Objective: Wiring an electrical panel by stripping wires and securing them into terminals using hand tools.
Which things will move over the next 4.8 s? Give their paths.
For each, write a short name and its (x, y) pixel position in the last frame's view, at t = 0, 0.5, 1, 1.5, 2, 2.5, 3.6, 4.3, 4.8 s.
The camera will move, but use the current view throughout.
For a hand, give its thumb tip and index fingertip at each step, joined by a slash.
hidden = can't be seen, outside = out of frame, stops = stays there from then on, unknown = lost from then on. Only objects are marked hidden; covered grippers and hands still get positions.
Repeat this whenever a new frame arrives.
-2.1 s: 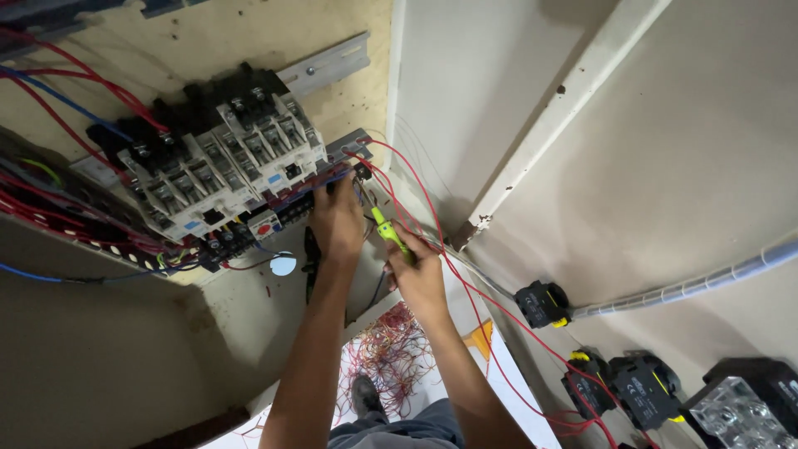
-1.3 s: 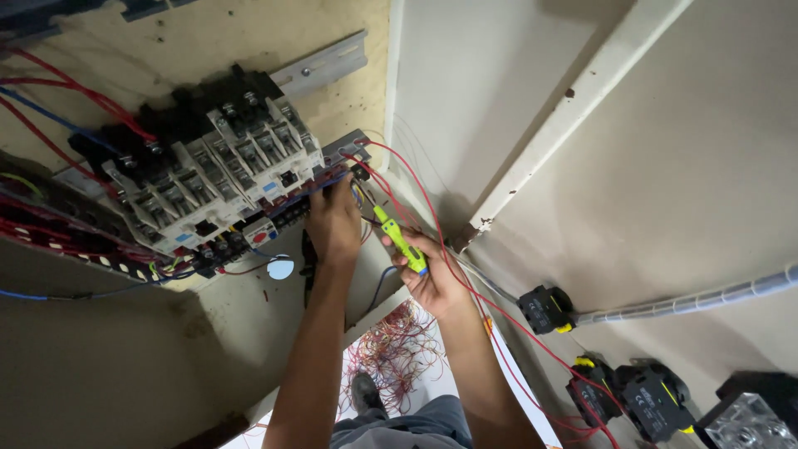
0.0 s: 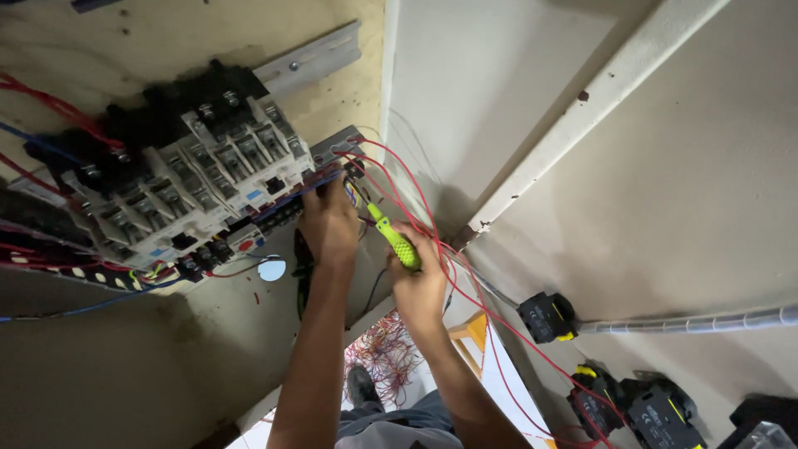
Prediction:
right hand: (389, 252)/(395, 228) (390, 253)/(386, 218) (397, 251)/(385, 224) (376, 246)/(384, 215) (390, 246)/(379, 227) (381, 248)/(370, 234) (381, 242)/(379, 225) (380, 241)/(394, 220) (372, 246)/(393, 223)

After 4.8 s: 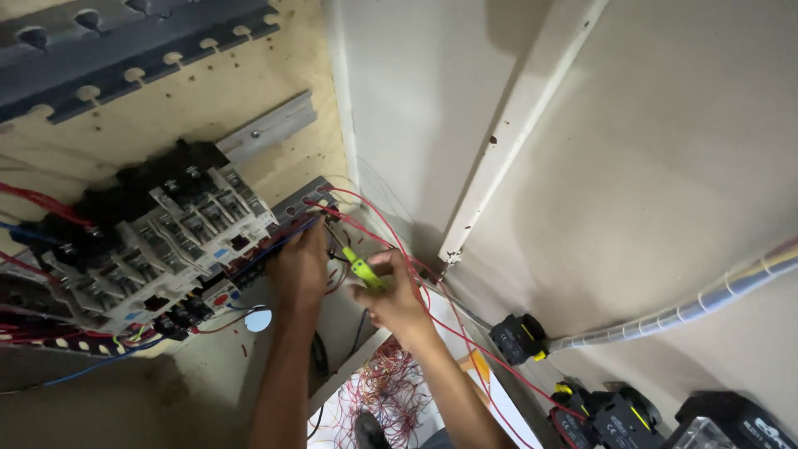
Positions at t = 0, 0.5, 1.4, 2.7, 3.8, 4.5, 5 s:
lime-green screwdriver: (358, 266) (359, 267) (362, 261) (358, 266) (364, 285) (358, 272) (357, 272)
long blue wire: (106, 363) (111, 372) (117, 361) (119, 370) (133, 360) (132, 351) (123, 350)
left hand: (321, 238)/(320, 220) (322, 233)/(322, 224) (319, 229)/(323, 224) (323, 249)/(324, 230) (354, 252)/(365, 261) (322, 239)/(323, 236) (323, 227)/(325, 225)
right hand: (350, 288)/(369, 264) (349, 273)/(366, 269) (361, 278)/(375, 275) (348, 276)/(360, 276) (358, 271)/(359, 284) (363, 265)/(355, 282) (357, 286)/(355, 286)

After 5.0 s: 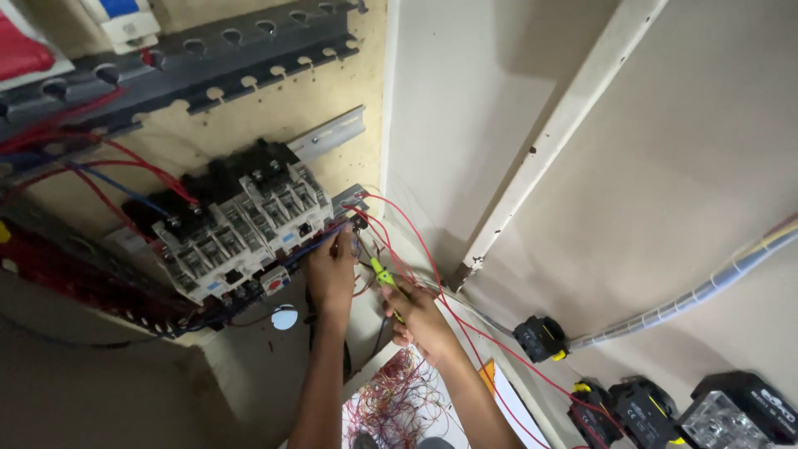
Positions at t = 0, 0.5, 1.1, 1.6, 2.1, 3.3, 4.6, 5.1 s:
lime-green screwdriver: (383, 276) (384, 276) (381, 284) (377, 264) (386, 261) (397, 263) (368, 245) (375, 240)
left hand: (352, 233)/(353, 231) (351, 232)/(358, 237) (298, 304)/(285, 292) (311, 303)/(301, 291) (306, 294)/(303, 296) (327, 289)/(318, 258) (337, 269)/(337, 244) (347, 281)/(340, 247)
right hand: (384, 289)/(379, 290) (388, 291)/(380, 292) (383, 303)/(383, 303) (341, 270)/(345, 253) (347, 256)/(357, 232) (359, 259)/(366, 233) (345, 236)/(347, 234) (351, 228)/(354, 225)

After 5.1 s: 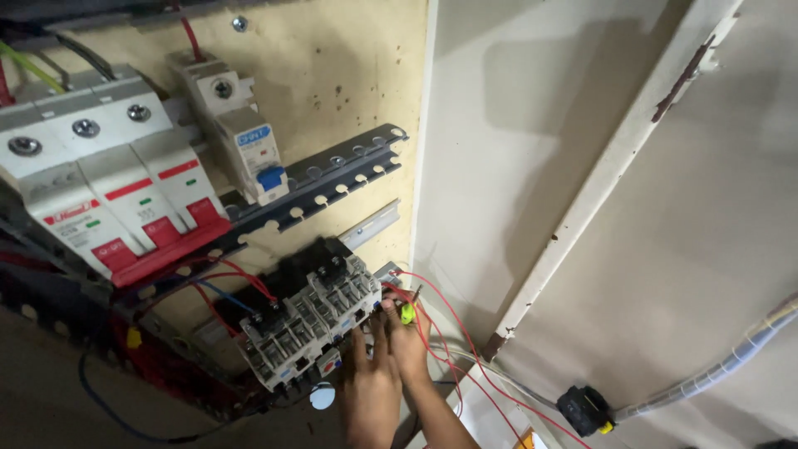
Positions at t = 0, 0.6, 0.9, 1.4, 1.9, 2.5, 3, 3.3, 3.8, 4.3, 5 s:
lime-green screwdriver: (408, 311) (413, 308) (415, 307) (419, 298) (417, 305) (411, 327) (404, 329) (403, 329) (401, 336) stops
long blue wire: (231, 423) (232, 421) (233, 424) (230, 428) (227, 431) (193, 428) (149, 359) (165, 372) (172, 404) (186, 402) (195, 403)
left hand: (385, 353)/(377, 320) (369, 338)/(371, 340) (368, 343)/(367, 329) (369, 345)/(372, 325) (371, 348)/(376, 329) (285, 438)/(248, 447) (174, 391)/(149, 381) (194, 395)/(163, 394) (242, 403)/(201, 413) (261, 399)/(226, 398) (257, 397)/(223, 398)
right hand: (385, 300)/(387, 298) (387, 302)/(388, 298) (386, 302)/(390, 299) (388, 292)/(388, 311) (384, 302)/(390, 301) (381, 342)/(384, 330) (378, 349)/(376, 340) (377, 349)/(377, 340) (376, 354)/(378, 346) (376, 358)/(377, 347) (378, 367)/(378, 354)

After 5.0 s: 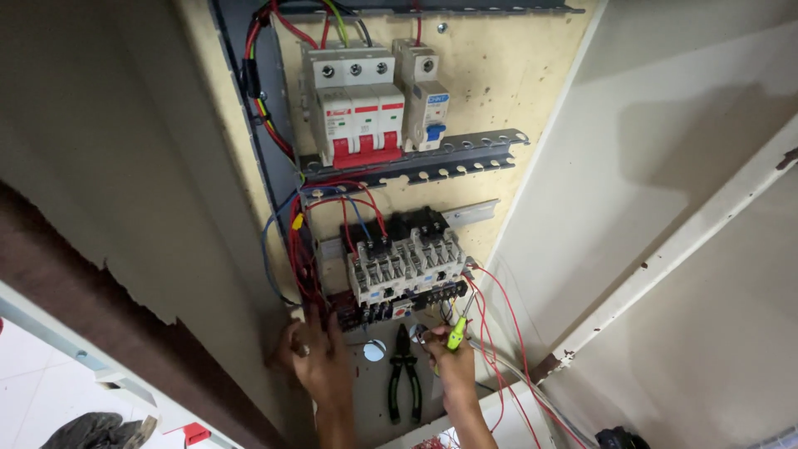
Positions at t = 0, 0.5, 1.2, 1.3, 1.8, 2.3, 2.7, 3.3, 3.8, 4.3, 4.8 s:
lime-green screwdriver: (459, 329) (452, 332) (450, 333) (448, 334) (449, 335) (451, 336) (452, 335) (451, 356) (407, 382) (328, 232) (307, 249)
long blue wire: (292, 304) (288, 296) (282, 296) (281, 290) (282, 289) (280, 284) (275, 263) (267, 240) (280, 219) (290, 211) (300, 221)
left hand: (335, 319)/(313, 308) (328, 319)/(308, 308) (311, 303)/(288, 301) (313, 303)/(284, 301) (307, 301)/(291, 299) (307, 301)/(295, 292) (316, 310)/(287, 276) (296, 265)/(246, 248) (287, 224)/(273, 221) (274, 247)/(277, 236) (271, 255)/(281, 245)
right hand: (431, 344)/(435, 333) (424, 343)/(430, 337) (426, 350)/(427, 340) (424, 347)/(427, 341) (427, 353)/(429, 340) (428, 352)/(431, 341) (424, 343)/(431, 341) (431, 350)/(438, 365) (374, 332)/(382, 331) (334, 209)/(326, 192) (332, 210)/(318, 191)

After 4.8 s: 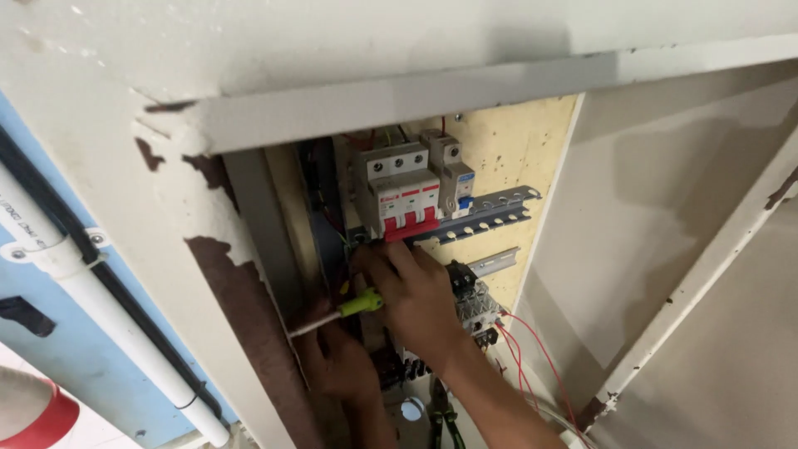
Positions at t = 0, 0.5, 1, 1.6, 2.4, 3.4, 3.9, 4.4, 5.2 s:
lime-green screwdriver: (350, 307) (347, 304) (329, 323) (375, 288) (355, 286) (351, 282) (354, 278) (356, 276) (495, 414)
long blue wire: (339, 282) (341, 278) hidden hidden (341, 260) (335, 253) (337, 241) (330, 254) (333, 316)
left hand: (314, 315)/(322, 305) (326, 307)/(326, 300) (339, 292)/(316, 286) (326, 295)/(319, 283) (333, 275)/(324, 269) (321, 247)/(327, 242) (319, 234)/(317, 238) (328, 271)/(318, 265) (361, 354)/(348, 348)
right hand: (370, 270)/(358, 255) (371, 258)/(362, 249) (325, 323)/(308, 298) (377, 298)/(366, 263) (374, 272)/(358, 253) (356, 256)/(366, 252) (358, 254)/(358, 251) (362, 259)/(361, 251) (455, 402)/(447, 396)

